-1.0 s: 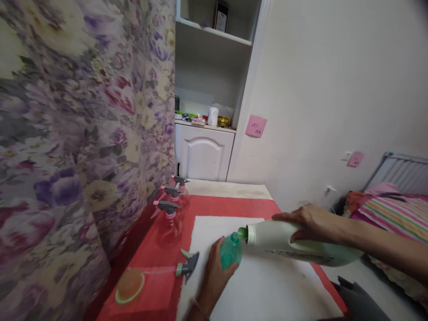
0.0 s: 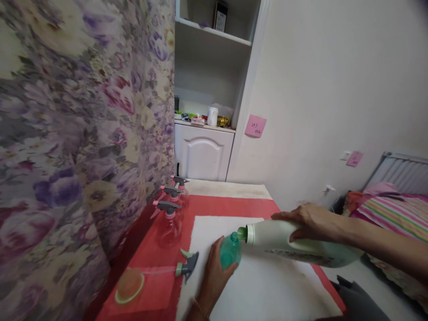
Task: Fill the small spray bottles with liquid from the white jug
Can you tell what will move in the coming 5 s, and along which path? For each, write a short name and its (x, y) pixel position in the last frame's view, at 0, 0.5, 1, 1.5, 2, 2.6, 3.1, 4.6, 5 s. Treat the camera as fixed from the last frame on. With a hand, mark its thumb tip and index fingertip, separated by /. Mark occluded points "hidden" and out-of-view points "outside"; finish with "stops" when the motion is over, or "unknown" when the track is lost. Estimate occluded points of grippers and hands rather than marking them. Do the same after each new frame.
white jug with green spout: (302, 243) (302, 244) (302, 244) (302, 243) (302, 244) (302, 244) (305, 256) (260, 212) (259, 211)
right hand: (290, 238)/(273, 217) (291, 238)/(273, 218) (291, 238)/(273, 217) (291, 238)/(272, 217) (291, 239)/(273, 218) (291, 239)/(273, 217) (294, 246)/(277, 222) (267, 215)/(278, 205) (268, 226)/(275, 212)

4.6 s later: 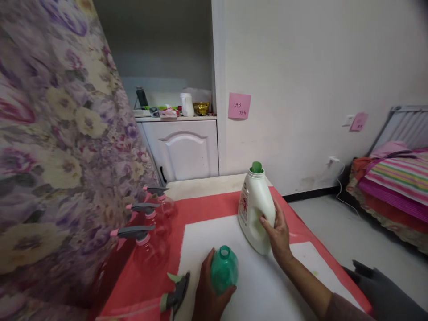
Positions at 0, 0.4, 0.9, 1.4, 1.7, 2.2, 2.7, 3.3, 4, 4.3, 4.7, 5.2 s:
green translucent spray bottle: (224, 269) (224, 269) (227, 268) (265, 294) stops
grey and green spray head with tube: (177, 294) (177, 294) (177, 294) (177, 294) (177, 294) (175, 294) (190, 292) (234, 288) (242, 270) (234, 279) (252, 260) (255, 259)
left hand: (227, 287)/(213, 253) (229, 284)/(213, 252) (231, 280)/(212, 251) (274, 320)/(247, 267) (221, 313)/(214, 286) (156, 320)/(174, 289) unknown
right hand: (263, 218)/(275, 201) (266, 231)/(273, 210) (286, 281)/(276, 271) outside/(276, 286) outside/(275, 288) (288, 319)/(276, 290) stops

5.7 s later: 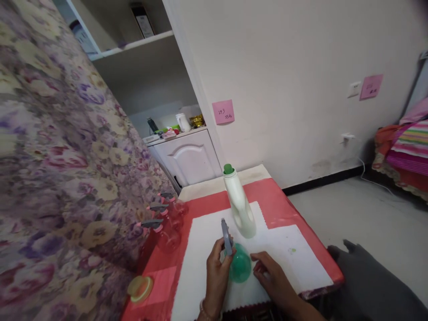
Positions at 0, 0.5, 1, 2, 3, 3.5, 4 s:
left hand: (234, 249)/(232, 240) (233, 254)/(229, 239) (231, 259)/(224, 239) (227, 250)/(228, 240) (226, 238)/(230, 236) stops
right hand: (257, 271)/(249, 257) (232, 253)/(228, 246) (232, 253)/(226, 249) (229, 254)/(226, 247) (230, 253)/(228, 246) (229, 274)/(226, 246) (238, 281)/(234, 245)

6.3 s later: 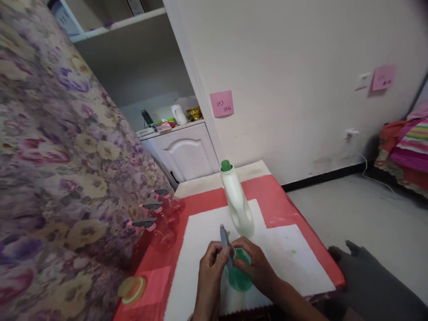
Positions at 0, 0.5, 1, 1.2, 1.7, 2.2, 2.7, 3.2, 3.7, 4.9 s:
green translucent spray bottle: (240, 274) (239, 274) (240, 274) (241, 274) (240, 274) (242, 274) (241, 275) (241, 274) (241, 272) (245, 263)
grey and green spray head with tube: (226, 245) (228, 245) (228, 246) (228, 245) (229, 246) (229, 245) (229, 244) (230, 244) (229, 243) (232, 235)
left hand: (229, 247)/(230, 253) (231, 248)/(230, 255) (231, 248)/(230, 254) (231, 248)/(230, 254) (231, 248)/(230, 254) (232, 248)/(231, 253) (233, 247)/(231, 255) (233, 246)/(231, 253) (233, 246)/(231, 253) (226, 266)/(228, 262)
right hand: (233, 260)/(230, 253) (235, 262)/(233, 252) (234, 263)/(232, 250) (235, 264)/(231, 253) (234, 265)/(232, 250) (234, 266)/(229, 250) (234, 262)/(231, 253) (235, 261)/(231, 252) (236, 261)/(233, 253) (257, 260)/(249, 244)

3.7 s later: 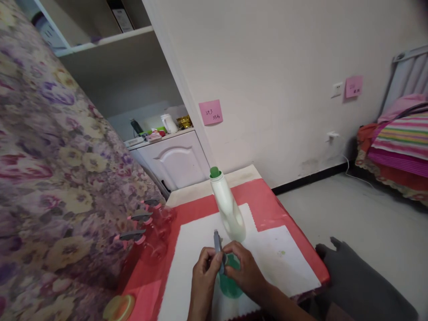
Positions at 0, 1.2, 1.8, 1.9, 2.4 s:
green translucent spray bottle: (231, 279) (236, 269) (238, 267) stops
grey and green spray head with tube: (219, 250) (223, 242) (225, 244) stops
left hand: (222, 253)/(221, 261) (217, 275)/(220, 270) (223, 274)/(222, 263) (215, 273)/(215, 262) (210, 275)/(213, 268)
right hand: (227, 268)/(223, 260) (248, 266)/(239, 249) (250, 261)/(243, 248) (242, 274)/(242, 248) (240, 282)/(240, 245)

